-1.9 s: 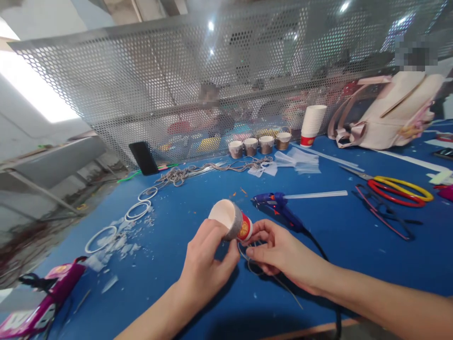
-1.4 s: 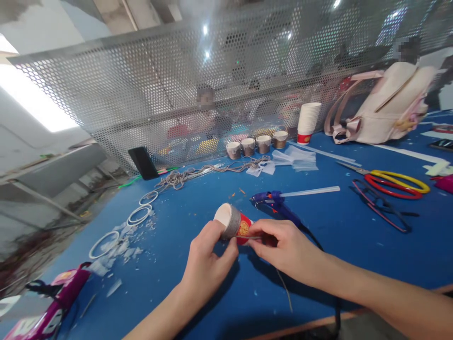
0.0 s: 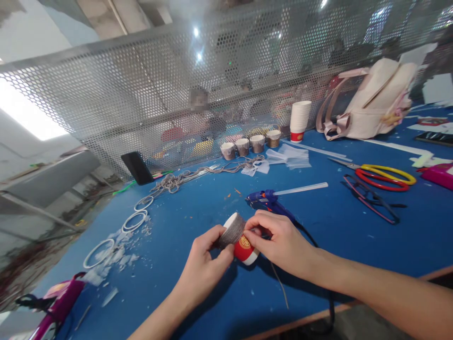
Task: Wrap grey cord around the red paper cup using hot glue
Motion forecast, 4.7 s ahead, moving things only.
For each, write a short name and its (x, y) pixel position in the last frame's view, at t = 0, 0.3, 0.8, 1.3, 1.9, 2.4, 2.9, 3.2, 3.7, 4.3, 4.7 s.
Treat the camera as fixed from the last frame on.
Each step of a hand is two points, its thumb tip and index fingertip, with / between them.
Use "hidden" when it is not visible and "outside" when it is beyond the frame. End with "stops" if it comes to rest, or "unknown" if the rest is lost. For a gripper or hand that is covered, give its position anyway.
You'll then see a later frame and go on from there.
red paper cup: (239, 240) (240, 241) (240, 242) (240, 242) (243, 237) (240, 243) (240, 243) (241, 242) (241, 242) (207, 225) (214, 224)
grey cord: (275, 271) (274, 269) (273, 266) (272, 263) (272, 261) (272, 263) (272, 264) (273, 265) (272, 265) (254, 244) (254, 244)
left hand: (232, 245)/(237, 248) (229, 240)/(234, 248) (227, 237)/(231, 251) (225, 234)/(222, 257) (230, 234)/(241, 238) (226, 240)/(239, 236) (236, 248)/(234, 244) (235, 242)/(233, 245) (235, 244)/(233, 246) (200, 219)/(201, 227) (202, 213)/(203, 224)
right hand: (249, 232)/(248, 239) (249, 231)/(249, 237) (249, 228)/(251, 234) (247, 233)/(251, 236) (248, 230)/(252, 233) (248, 230)/(251, 238) (246, 229)/(250, 236) (247, 229)/(253, 238) (248, 229)/(254, 237) (270, 246)/(262, 242) (286, 220)/(292, 225)

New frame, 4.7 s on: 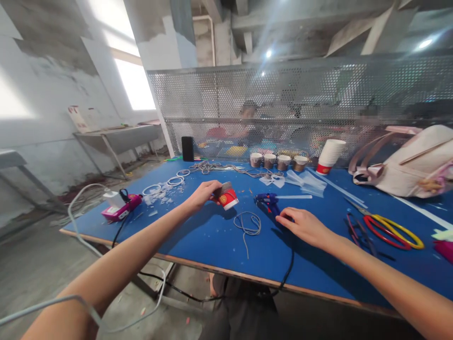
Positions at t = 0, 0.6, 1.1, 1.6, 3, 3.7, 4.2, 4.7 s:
red paper cup: (227, 196) (245, 190) (249, 191) (257, 196) (255, 198) stops
blue hot glue gun: (268, 202) (268, 202) (283, 197) (286, 211) (280, 217) (285, 213) stops
left hand: (223, 186)/(221, 193) (239, 187)/(241, 190) (244, 188)/(245, 193) (250, 191)/(250, 197) (250, 196)/(249, 203) (246, 195)/(247, 201) (243, 196)/(246, 201) (242, 196)/(245, 201)
right hand: (277, 217)/(281, 224) (264, 209)/(266, 212) (278, 205)/(275, 209) (277, 215)/(283, 223) (273, 220)/(280, 227) (278, 218)/(283, 227) stops

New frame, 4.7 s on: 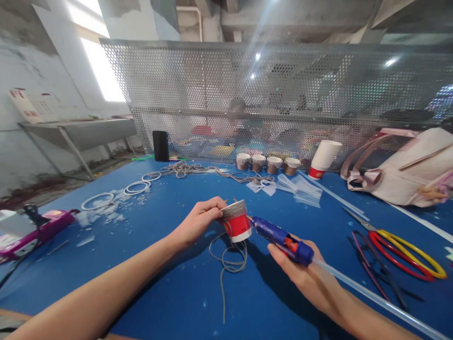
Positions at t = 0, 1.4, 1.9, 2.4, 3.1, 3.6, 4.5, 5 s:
red paper cup: (236, 222) (234, 222) (239, 233) (239, 250) (241, 257) (241, 259) (243, 254) (244, 253)
grey cord: (230, 257) (230, 257) (230, 257) (223, 271) (220, 279) (221, 281) (225, 279) (226, 278)
blue hot glue gun: (284, 241) (275, 223) stops
left hand: (222, 215)/(226, 222) (228, 212)/(228, 220) (231, 220)/(233, 231) (239, 236)/(240, 247) (240, 242)/(239, 255) (242, 244)/(243, 256) (237, 257)/(235, 255) (235, 255)/(232, 252)
right hand: (273, 248)/(283, 264) (270, 225)/(273, 231) (270, 253)/(267, 255) (257, 253)/(258, 262) (252, 255)/(255, 256) (255, 252)/(256, 263) (255, 249)/(257, 258) (256, 249)/(257, 257)

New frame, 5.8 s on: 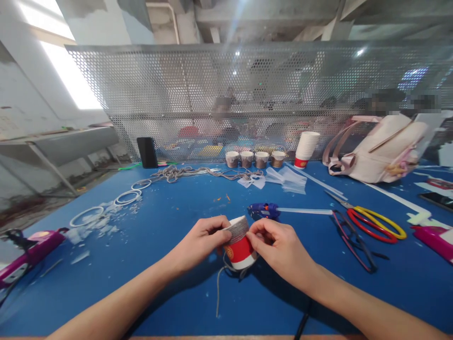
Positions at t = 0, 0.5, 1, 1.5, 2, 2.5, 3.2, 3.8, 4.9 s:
red paper cup: (239, 243) (239, 242) (242, 239) (242, 237) (242, 237) (238, 222) (233, 216) stops
grey cord: (226, 269) (227, 268) (230, 267) (232, 268) (234, 268) (226, 268) (232, 258) stops
blue hot glue gun: (264, 211) (264, 211) (264, 211) (264, 211) (264, 211) (264, 211) (268, 214) (280, 225) (270, 240)
left hand: (233, 235)/(229, 246) (231, 232)/(225, 247) (234, 232)/(235, 242) (228, 234)/(229, 241) (239, 245)/(236, 245) (235, 236)/(232, 237) (229, 226)/(225, 231) (228, 224)/(226, 227) (234, 224)/(231, 227)
right hand: (250, 235)/(250, 243) (249, 234)/(250, 241) (251, 233)/(249, 241) (251, 232)/(250, 239) (251, 232)/(252, 241) (247, 262)/(242, 260) (271, 224)/(271, 224) (270, 232)/(276, 241) (264, 247)/(265, 248)

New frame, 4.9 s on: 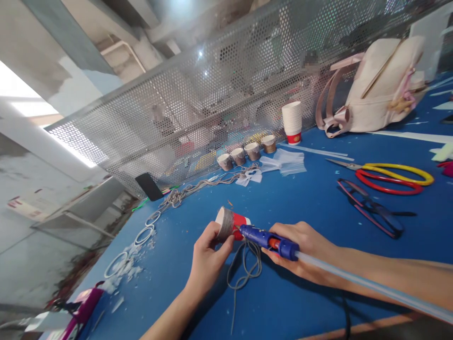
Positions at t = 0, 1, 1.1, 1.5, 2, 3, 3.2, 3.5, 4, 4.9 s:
red paper cup: (232, 225) (231, 227) (231, 227) (231, 231) (232, 233) (232, 233) (232, 233) (233, 236) (228, 233) (226, 233)
grey cord: (244, 267) (244, 267) (244, 267) (244, 267) (244, 267) (244, 267) (244, 267) (244, 267) (244, 267) (237, 277)
blue hot glue gun: (271, 242) (275, 238) (276, 239) (278, 235) (279, 231) (278, 226) (278, 226) (278, 224) (274, 221) (267, 217)
left hand: (234, 235)/(233, 239) (229, 241)/(232, 241) (230, 240)/(232, 241) (230, 244)/(232, 243) (228, 246)/(230, 245) (228, 246)/(229, 245) (230, 246)/(230, 245) (230, 248)/(229, 247) (223, 245)/(223, 243) (226, 247)/(228, 244)
right hand: (268, 250)/(271, 250) (270, 249)/(276, 251) (271, 249)/(277, 252) (269, 245)/(283, 250) (270, 244)/(285, 249) (272, 241)/(277, 250) (271, 239)/(274, 250) (270, 238)/(276, 247) unknown

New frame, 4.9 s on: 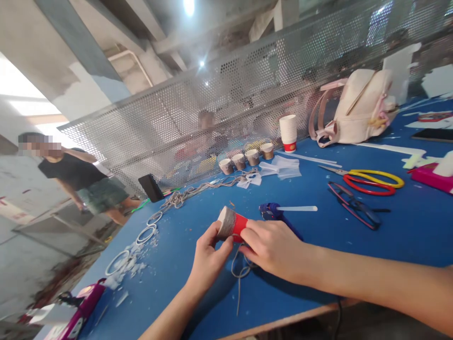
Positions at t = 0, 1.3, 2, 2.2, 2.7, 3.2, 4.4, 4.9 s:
red paper cup: (233, 225) (240, 235) (243, 241) (243, 241) (243, 240) (242, 240) (241, 237) (240, 236)
left hand: (233, 237)/(234, 235) (235, 244)/(235, 248) (235, 238)/(237, 248) (234, 237)/(238, 249) (232, 245)/(237, 250) (239, 242)/(237, 247) stops
right hand: (243, 242)/(249, 244) (246, 232)/(248, 239) stops

